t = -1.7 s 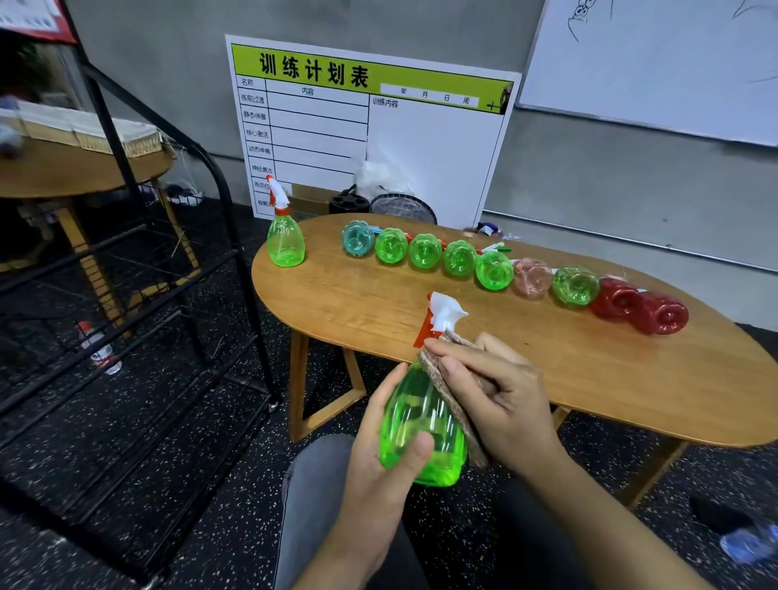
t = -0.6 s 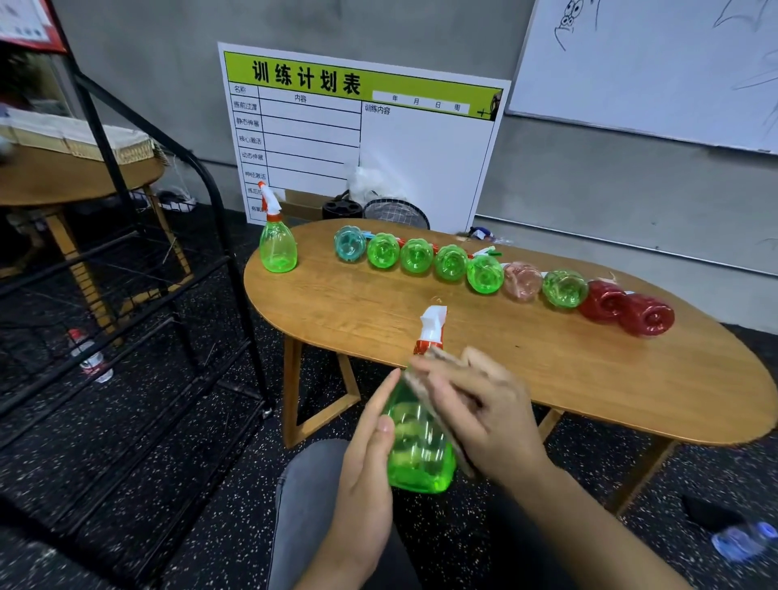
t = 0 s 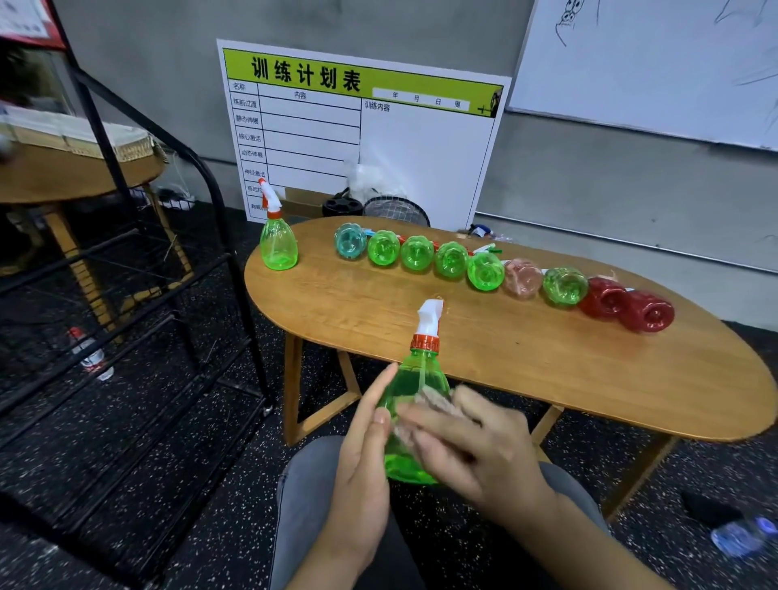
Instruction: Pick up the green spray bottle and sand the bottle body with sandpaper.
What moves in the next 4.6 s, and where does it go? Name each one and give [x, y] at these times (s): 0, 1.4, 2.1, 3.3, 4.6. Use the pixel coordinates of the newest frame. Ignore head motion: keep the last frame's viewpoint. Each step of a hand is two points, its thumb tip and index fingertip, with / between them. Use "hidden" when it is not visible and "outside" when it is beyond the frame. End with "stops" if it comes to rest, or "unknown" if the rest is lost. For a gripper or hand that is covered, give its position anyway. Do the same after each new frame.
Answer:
green spray bottle: [416, 395] [431, 414] [423, 402] [417, 405] [419, 399]
folded brown sandpaper: [430, 411] [463, 397] [436, 398] [422, 464] [428, 419]
left hand: [395, 403]/[407, 368] [425, 418]/[414, 368] [397, 415]/[413, 372] [385, 413]/[407, 371] [398, 409]/[406, 369]
right hand: [421, 422]/[405, 395] [459, 344]/[443, 332] [424, 412]/[406, 389] [399, 490]/[383, 465] [407, 446]/[388, 422]

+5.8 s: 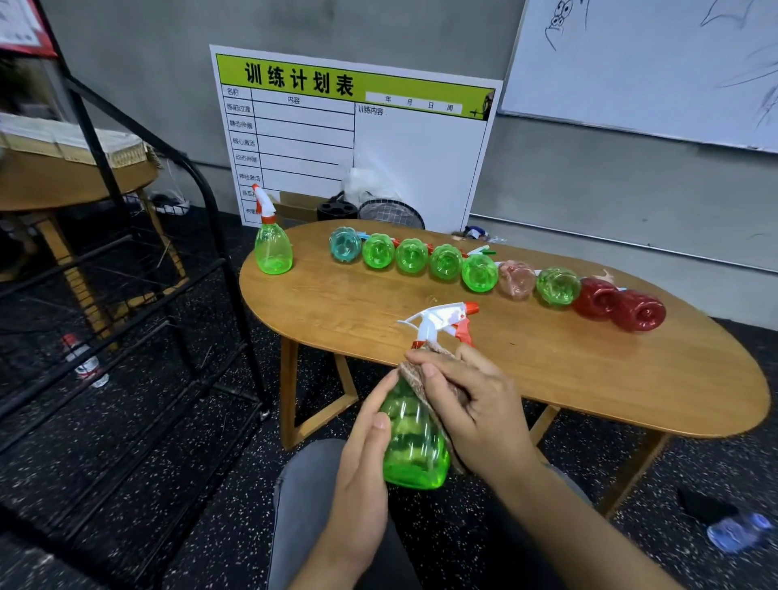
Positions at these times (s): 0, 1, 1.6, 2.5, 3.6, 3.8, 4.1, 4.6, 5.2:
green spray bottle: [416, 420] [404, 403] [417, 415] [409, 408] [406, 409] [403, 416] [412, 414] stops
folded brown sandpaper: [433, 408] [457, 423] [445, 409] [426, 401] [422, 402] [430, 407] [457, 404] [437, 392] [431, 390]
left hand: [395, 409]/[408, 374] [430, 432]/[390, 365] [403, 417]/[409, 372] [386, 406]/[399, 373] [381, 407]/[397, 370] [418, 418]/[398, 370] [419, 432]/[401, 370] [394, 409]/[402, 369] [383, 410]/[401, 370]
right hand: [431, 365]/[414, 345] [466, 382]/[449, 358] [444, 359]/[424, 346] [412, 415]/[392, 384] [409, 416]/[387, 392] [426, 368]/[405, 350] [458, 350]/[440, 330] [420, 372]/[401, 350] [425, 360]/[408, 338]

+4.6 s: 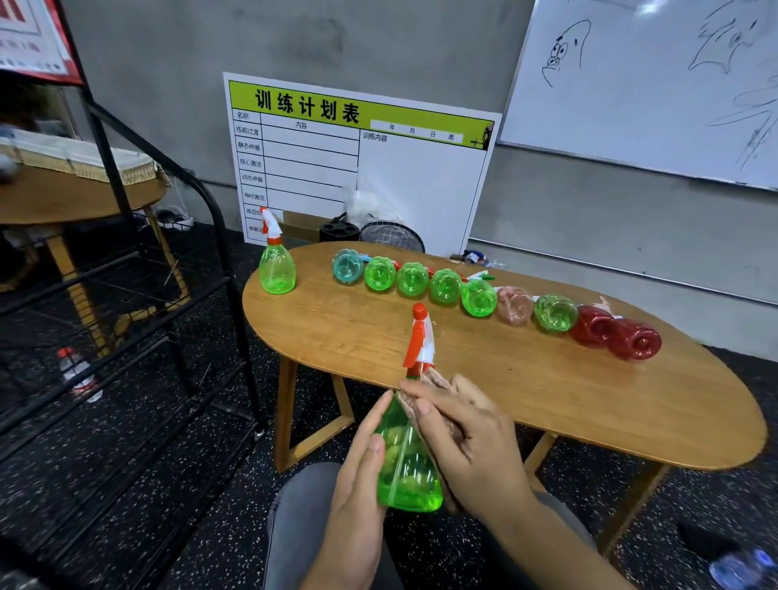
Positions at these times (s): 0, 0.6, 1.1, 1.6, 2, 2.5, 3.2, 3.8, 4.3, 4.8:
green spray bottle: [410, 442] [410, 442] [406, 429] [400, 428] [407, 444] [413, 441] [408, 430] [411, 430] [405, 431] [398, 431]
folded brown sandpaper: [438, 420] [432, 418] [408, 475] [416, 443] [430, 428] [450, 423] [424, 435] [420, 466] [406, 479] [428, 425]
left hand: [395, 436]/[403, 396] [385, 437]/[402, 396] [375, 437]/[395, 394] [375, 435]/[392, 396] [384, 433]/[397, 396] [419, 455]/[396, 392] [393, 434]/[398, 394] [389, 443]/[399, 398] [378, 438]/[389, 395] [422, 449]/[391, 390]
right hand: [421, 399]/[403, 376] [427, 388]/[410, 366] [386, 494]/[368, 473] [395, 461]/[378, 433] [427, 404]/[408, 381] [450, 372]/[435, 351] [406, 449]/[387, 427] [397, 483]/[378, 464] [386, 494]/[369, 473] [418, 401]/[408, 365]

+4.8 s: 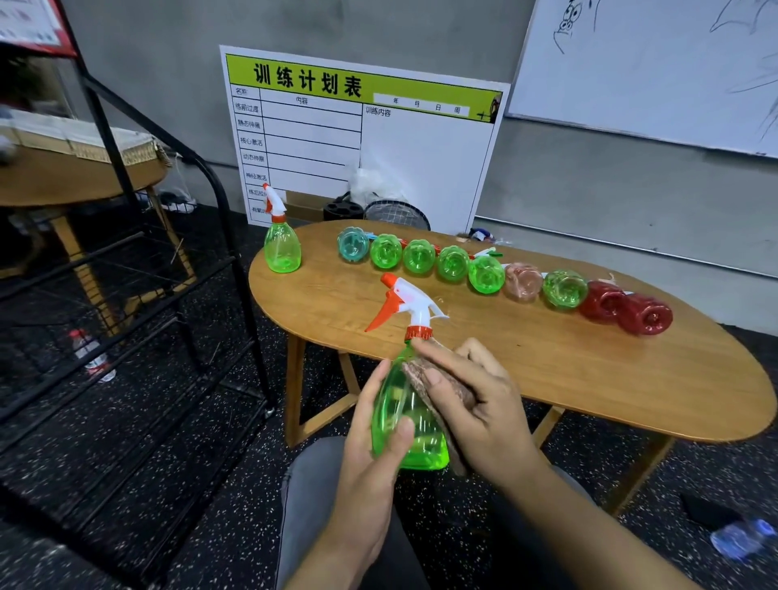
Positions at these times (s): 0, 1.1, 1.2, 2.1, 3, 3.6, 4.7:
green spray bottle: [410, 401] [426, 411] [423, 409] [420, 407] [427, 414] stops
folded brown sandpaper: [440, 395] [469, 314] [466, 322] [456, 338] [443, 332] [463, 325] [493, 331]
left hand: [434, 417]/[401, 361] [445, 444]/[413, 377] [442, 442]/[409, 377] [438, 438]/[409, 377] [449, 439]/[415, 377] [447, 437]/[417, 372] [447, 441]/[413, 378]
right hand: [430, 372]/[419, 337] [452, 319]/[455, 292] [441, 327]/[442, 299] [431, 342]/[428, 317] [415, 333]/[415, 311] [438, 326]/[439, 301] [460, 289]/[456, 279]

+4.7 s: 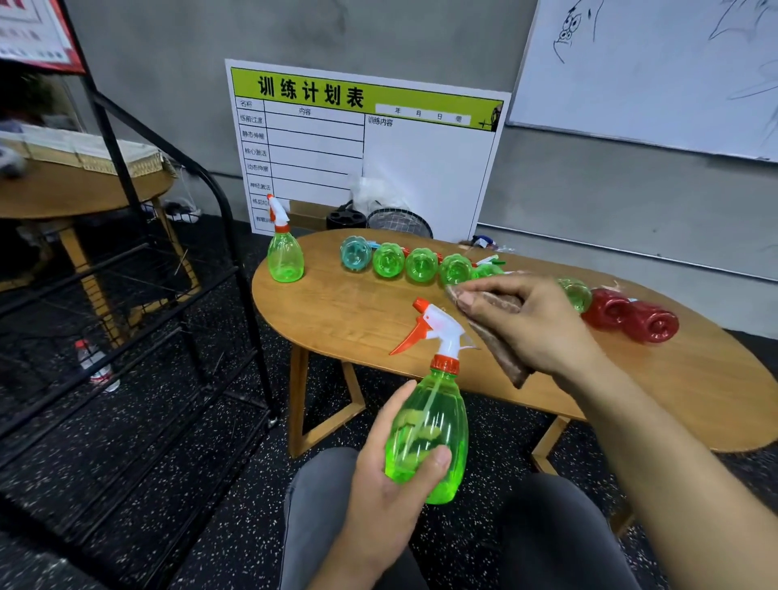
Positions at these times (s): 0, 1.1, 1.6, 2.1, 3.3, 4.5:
green spray bottle: [429, 427] [426, 424] [420, 410] [424, 415] [422, 414] [413, 413]
folded brown sandpaper: [496, 342] [438, 309] [475, 434] [473, 454] [470, 450] [454, 325]
left hand: [451, 454]/[416, 390] [449, 453]/[412, 386] [419, 428]/[393, 380] [439, 438]/[408, 387] [419, 418]/[404, 376] [443, 443]/[401, 380]
right hand: [462, 300]/[459, 289] [411, 309]/[413, 283] [467, 402]/[465, 378] [465, 421]/[461, 396] [461, 421]/[460, 397] [428, 325]/[429, 305]

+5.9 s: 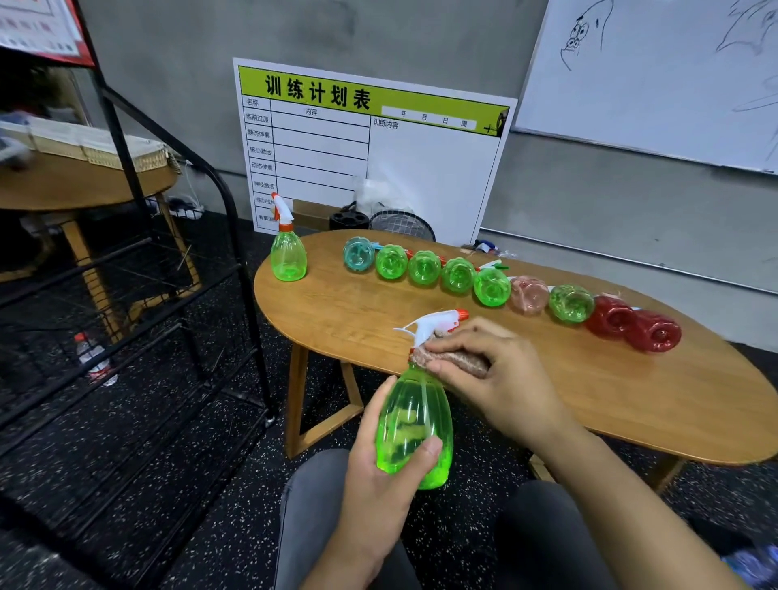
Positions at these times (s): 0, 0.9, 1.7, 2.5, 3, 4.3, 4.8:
green spray bottle: [416, 417] [417, 416] [412, 414] [430, 421] [504, 291] outside [641, 26]
folded brown sandpaper: [456, 361] [472, 335] [509, 358] [510, 322] [561, 316] outside outside
left hand: [441, 451]/[404, 385] [443, 451]/[404, 385] [435, 448]/[401, 383] [457, 459]/[417, 387] [562, 342]/[466, 256] [710, 81]/outside [662, 118]/outside
right hand: [431, 365]/[428, 343] [449, 340]/[453, 318] [486, 357]/[486, 337] [487, 314]/[489, 297] [535, 267]/[529, 254] outside [764, 29]/outside

